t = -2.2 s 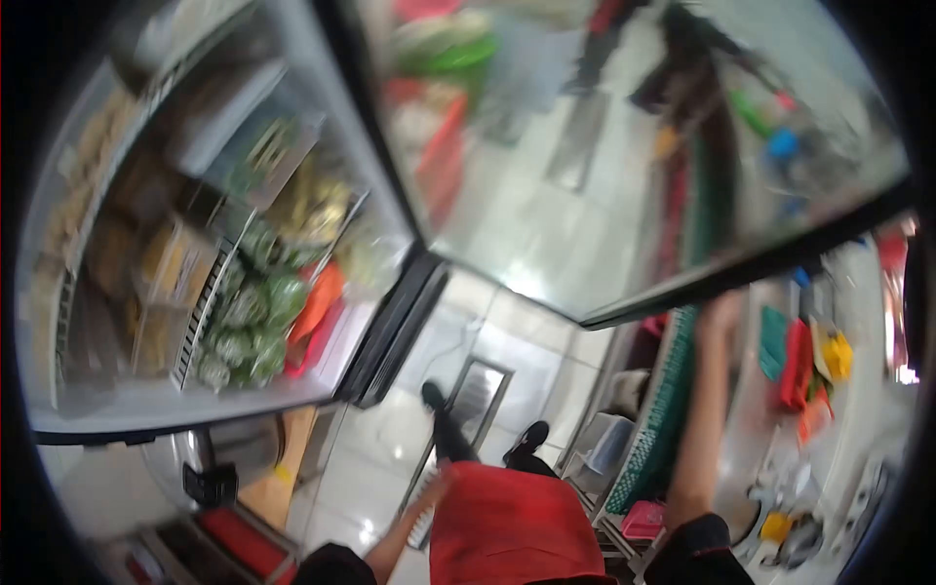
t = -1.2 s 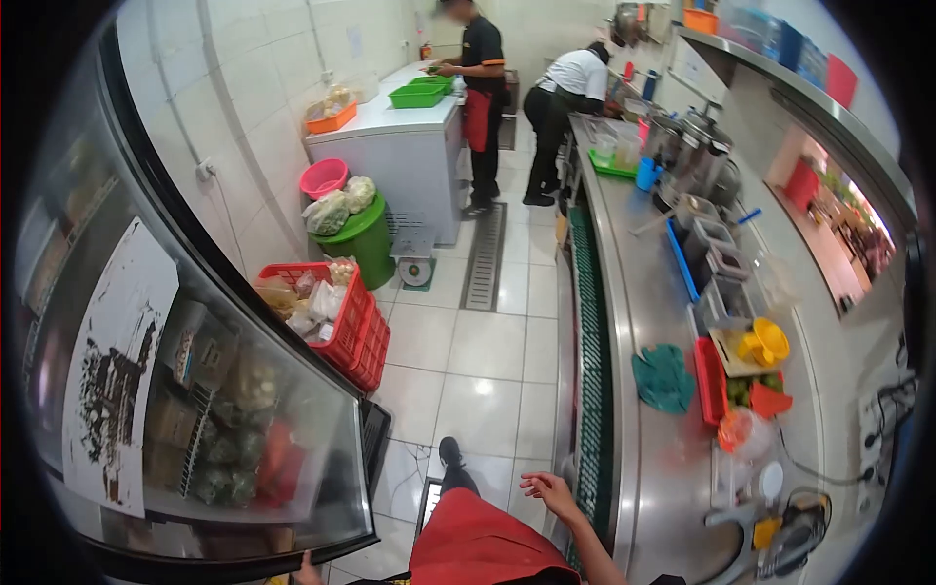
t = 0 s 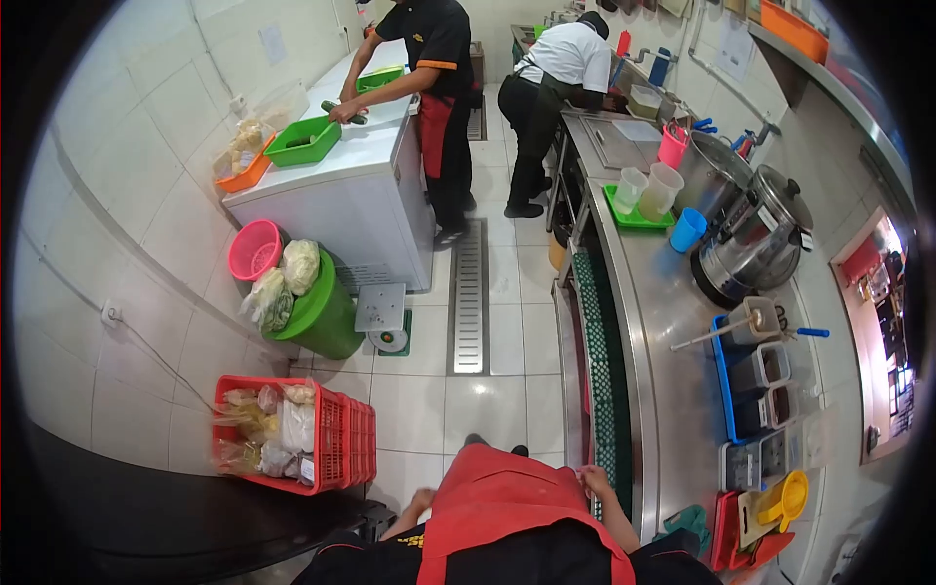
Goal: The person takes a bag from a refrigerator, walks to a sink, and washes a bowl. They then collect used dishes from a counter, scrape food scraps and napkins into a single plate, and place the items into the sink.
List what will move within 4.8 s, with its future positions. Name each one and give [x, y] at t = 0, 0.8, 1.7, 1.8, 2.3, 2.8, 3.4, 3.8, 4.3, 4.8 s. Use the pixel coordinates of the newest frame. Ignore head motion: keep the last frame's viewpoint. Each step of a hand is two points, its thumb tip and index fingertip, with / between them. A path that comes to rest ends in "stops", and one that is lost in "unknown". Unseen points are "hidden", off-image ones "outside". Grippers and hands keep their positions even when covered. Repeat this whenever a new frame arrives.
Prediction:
left hand: [443, 499]/[438, 492] [408, 408]/[415, 417] [444, 329]/[443, 338] [462, 283]/[460, 289] [516, 124]/[519, 136] [504, 89]/[508, 103] [502, 95]/[505, 106] [499, 93]/[505, 101] [498, 117]/[504, 123] [502, 99]/[500, 107]
right hand: [583, 469]/[576, 470] [558, 444]/[552, 445] [538, 280]/[537, 287] [542, 255]/[540, 262] [518, 135]/[514, 145] [507, 98]/[504, 107] [506, 100]/[503, 110] [501, 99]/[497, 108] [499, 107]/[495, 118] [511, 88]/[509, 100]

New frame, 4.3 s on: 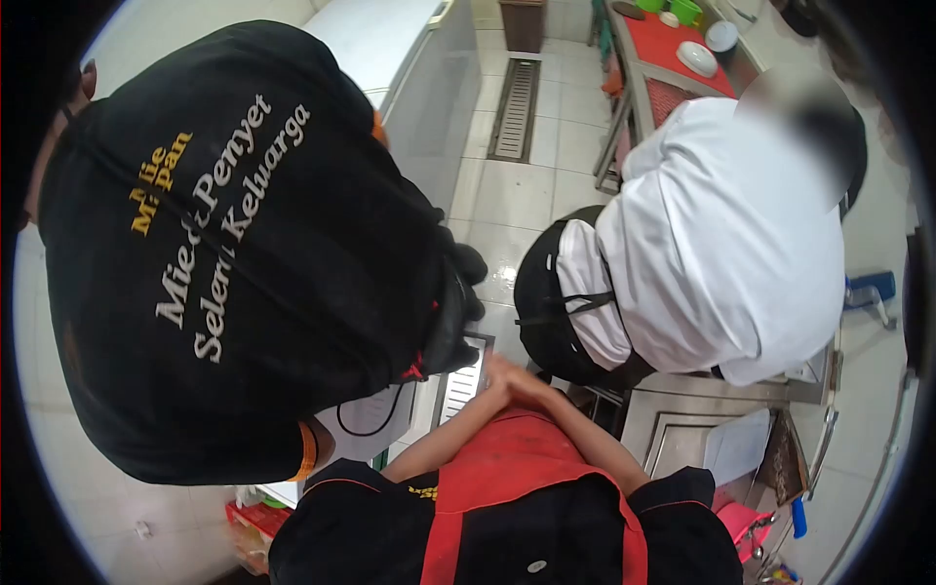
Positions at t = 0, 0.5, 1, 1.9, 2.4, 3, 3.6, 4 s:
left hand: [506, 346]/[519, 347] [512, 345]/[510, 340] [553, 276]/[537, 278] [603, 150]/[615, 159] [568, 166]/[575, 176] [476, 104]/[472, 111] [511, 47]/[508, 51] outside
right hand: [503, 355]/[497, 357] [539, 335]/[534, 332] [649, 297]/[664, 287] [662, 194]/[661, 204] [661, 168]/[661, 179] [594, 147]/[588, 155] outside outside

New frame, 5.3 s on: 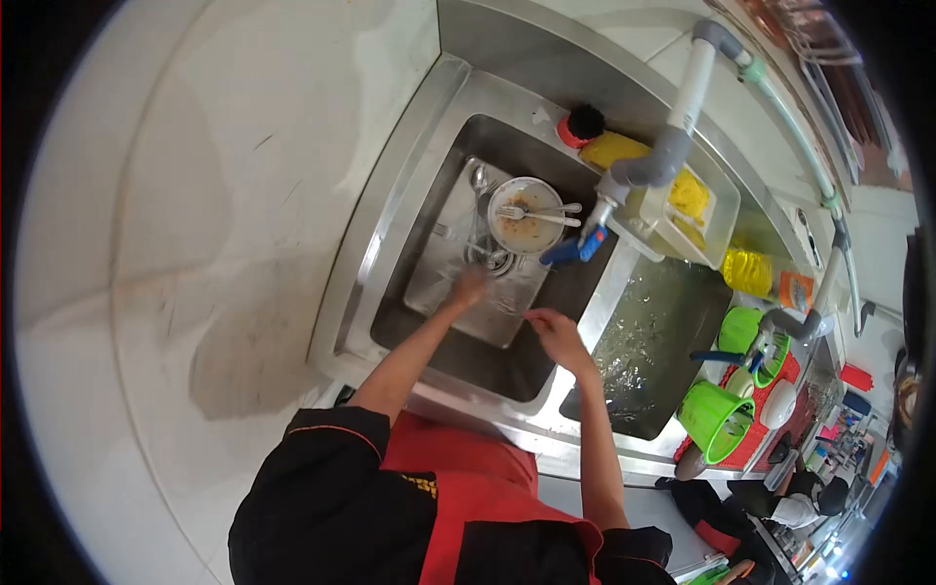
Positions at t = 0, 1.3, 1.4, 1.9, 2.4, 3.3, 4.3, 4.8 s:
bunch of metal forks and spoons: [532, 215] [474, 199] [467, 199] [475, 196] stops
left hand: [485, 277]/[486, 268] [466, 238]/[459, 237] [465, 226]/[459, 225] [487, 231]/[485, 231] [488, 230]/[484, 231] [498, 215]/[496, 222] [511, 222]/[506, 229] [516, 231]/[509, 234]
right hand: [538, 323]/[534, 310] [472, 236]/[472, 216] [488, 255]/[489, 236] [524, 242]/[542, 236] [531, 266]/[539, 264] [526, 252]/[537, 256] [500, 241]/[513, 245] [489, 230]/[506, 227]

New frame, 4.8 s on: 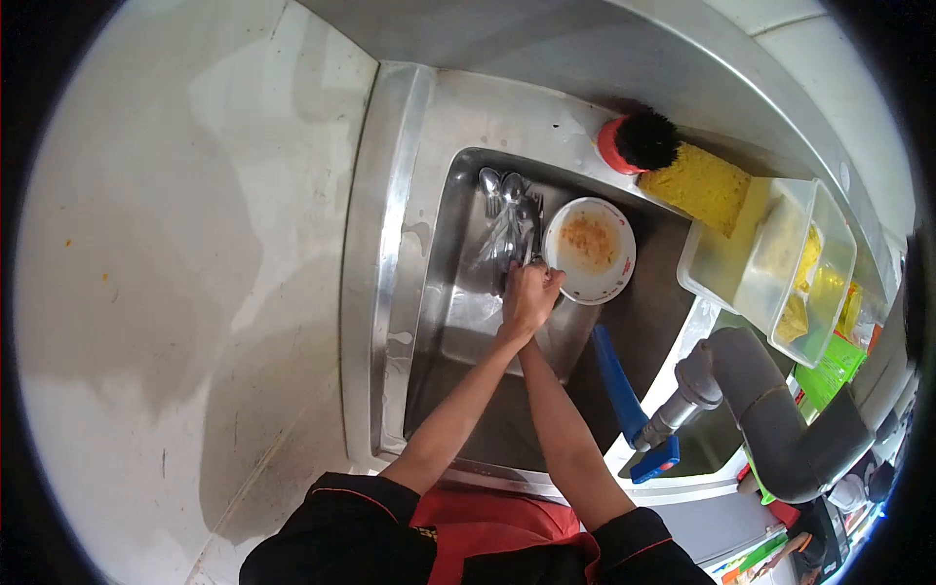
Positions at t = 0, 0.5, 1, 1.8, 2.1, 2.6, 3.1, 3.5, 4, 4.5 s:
glass mug with leftover tea: hidden hidden hidden hidden hidden [757, 567] outside [819, 494] [819, 465] [824, 486]
left hand: [558, 274]/[550, 275] [545, 264]/[542, 262] [514, 326]/[521, 315] unknown
right hand: [526, 263]/[546, 254] [484, 299]/[496, 279] [616, 479]/[685, 470] [661, 534]/[667, 505] [659, 523]/[643, 502] unknown

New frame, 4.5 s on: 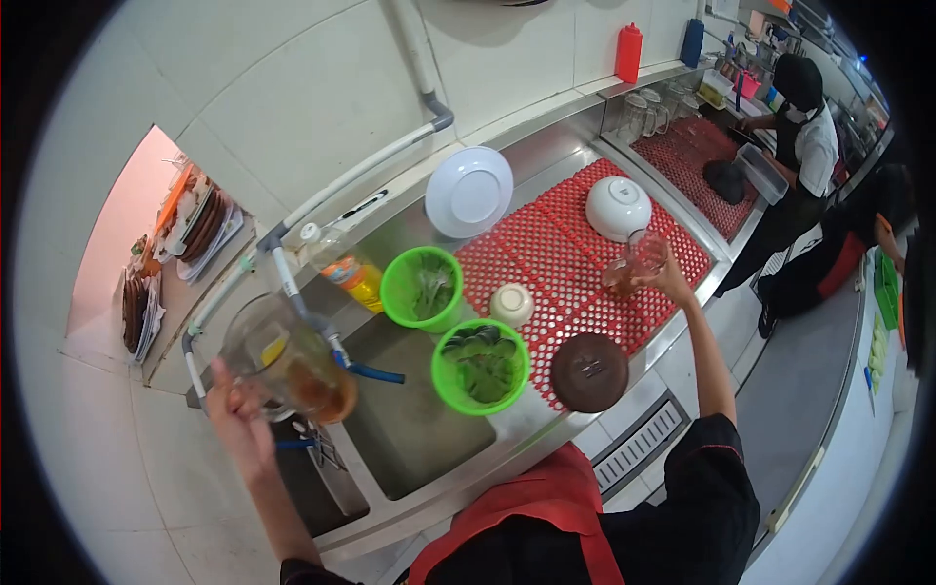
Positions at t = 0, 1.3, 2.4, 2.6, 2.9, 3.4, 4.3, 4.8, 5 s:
glass mug with leftover tea: [636, 263] [596, 256] stops
glass mug with tea and lemon: [292, 361] [634, 265] [622, 278] stops
crumpled white napkin: hidden hidden [151, 331] [155, 384] [335, 578] outside hidden hidden hidden
left hand: [214, 368]/[223, 356] [551, 275]/[552, 268] [149, 333]/[152, 335] [161, 392]/[162, 390] [344, 581]/[345, 581] outside [236, 501]/[236, 495] [190, 420]/[201, 427] [134, 358]/[145, 363]
right hand: [635, 284]/[649, 238] [637, 215]/[634, 208] [332, 398]/[334, 386] [301, 416]/[302, 408] [290, 470]/[291, 464] [332, 514]/[334, 512] [312, 473]/[310, 474] [304, 467]/[303, 467] [308, 465]/[305, 464]

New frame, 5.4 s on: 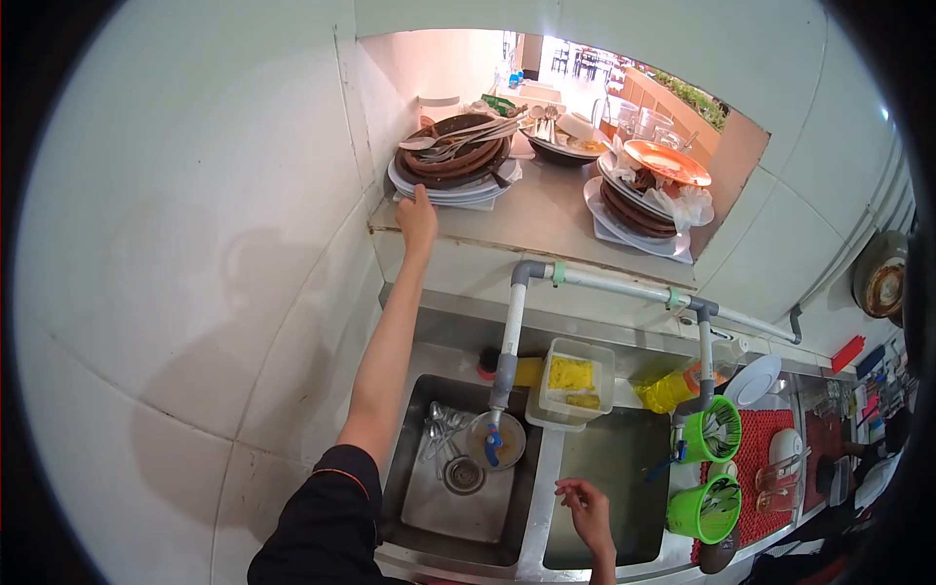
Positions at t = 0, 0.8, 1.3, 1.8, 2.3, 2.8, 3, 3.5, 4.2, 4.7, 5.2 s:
stack of dirty dishes topped by an orange plate: [649, 195] [649, 195] [652, 196] [642, 213] [615, 232] [602, 273] [605, 298] [618, 393] [559, 548] [561, 553] [566, 563]
left hand: [418, 185]/[424, 207] [456, 225]/[459, 237] [598, 211]/[590, 234] [574, 221]/[571, 253] [533, 252]/[549, 270] [511, 309]/[519, 329] [510, 329]/[517, 347] [520, 430]/[529, 432] [489, 570]/[493, 560] [486, 572]/[488, 562] [539, 555]/[519, 549]
right hand: [569, 487]/[561, 484] [675, 252]/[679, 255] [674, 248]/[685, 253] [697, 265]/[681, 270] [667, 261]/[646, 262] [646, 311]/[640, 306] [641, 336]/[642, 324] [648, 434]/[661, 414] [572, 569]/[580, 554] [574, 570]/[581, 555] [594, 566]/[592, 559]

